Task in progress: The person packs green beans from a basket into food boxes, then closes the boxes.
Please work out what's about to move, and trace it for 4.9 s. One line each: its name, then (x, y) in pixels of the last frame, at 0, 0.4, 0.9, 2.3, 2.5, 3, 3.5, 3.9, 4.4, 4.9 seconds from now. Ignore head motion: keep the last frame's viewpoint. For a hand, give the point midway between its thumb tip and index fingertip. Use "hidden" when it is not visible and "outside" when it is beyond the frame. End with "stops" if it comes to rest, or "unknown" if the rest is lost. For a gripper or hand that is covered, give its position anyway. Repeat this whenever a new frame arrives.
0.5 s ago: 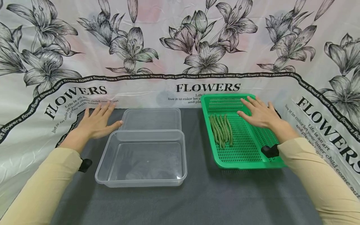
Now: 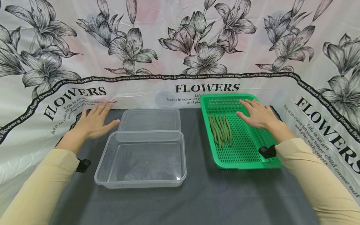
green bean: (229, 130) (229, 130) (229, 130) (229, 130) (229, 130) (229, 130) (230, 130) (231, 130) (232, 126) (230, 122)
left hand: (119, 111) (114, 110) (108, 113) (111, 140) (112, 142) stops
right hand: (240, 106) (241, 105) (242, 108) (235, 121) (234, 122) (231, 125) (233, 127) (234, 126) (234, 121) (231, 116)

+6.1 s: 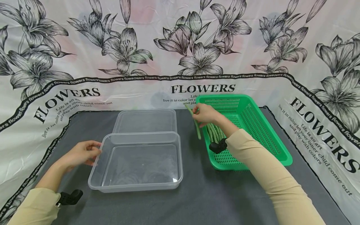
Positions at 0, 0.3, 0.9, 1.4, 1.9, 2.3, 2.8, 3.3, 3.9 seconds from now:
green bean: (195, 120) (185, 125) (163, 135) (145, 146) (132, 155) (127, 162) (126, 165) stops
right hand: (196, 115) (185, 120) (164, 129) (146, 141) (136, 149) (129, 153) (131, 145) (145, 125) (175, 103)

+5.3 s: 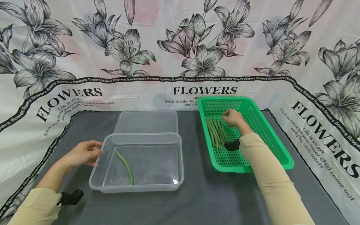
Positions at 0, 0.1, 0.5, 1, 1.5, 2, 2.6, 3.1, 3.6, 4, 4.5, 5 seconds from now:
green bean: (223, 131) (223, 131) (223, 131) (223, 131) (224, 131) (223, 132) (225, 125) (225, 117) (220, 114) (210, 111) (191, 115) (170, 121)
right hand: (225, 115) (225, 117) (226, 122) (226, 129) (226, 129) (225, 130) (229, 124) (229, 117) (221, 112) (212, 110) (194, 114) (173, 122)

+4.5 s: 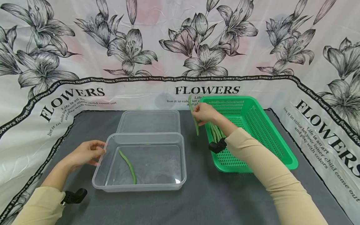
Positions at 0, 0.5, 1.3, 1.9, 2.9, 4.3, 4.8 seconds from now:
green bean: (193, 115) (172, 121) (142, 145) (134, 159) (134, 164) stops
right hand: (196, 114) (175, 122) (144, 145) (138, 156) (136, 144) (185, 105) (208, 104)

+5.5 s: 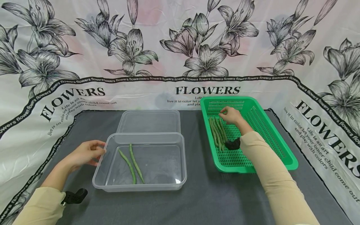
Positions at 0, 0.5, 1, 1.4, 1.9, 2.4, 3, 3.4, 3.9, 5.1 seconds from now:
green bean: (223, 131) (223, 131) (223, 131) (223, 132) (225, 130) (227, 120) (223, 112) (214, 111) (198, 115) (162, 136)
right hand: (222, 113) (225, 120) (226, 129) (226, 130) (229, 126) (229, 120) (223, 111) (215, 110) (199, 115) (164, 136)

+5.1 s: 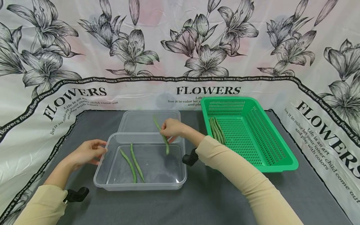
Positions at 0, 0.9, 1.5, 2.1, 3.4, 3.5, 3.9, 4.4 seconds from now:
green bean: (163, 135) (142, 153) (145, 158) (141, 166) stops
right hand: (165, 135) (146, 152) (147, 158) (146, 154) (169, 112) (173, 110) (194, 102) (211, 105)

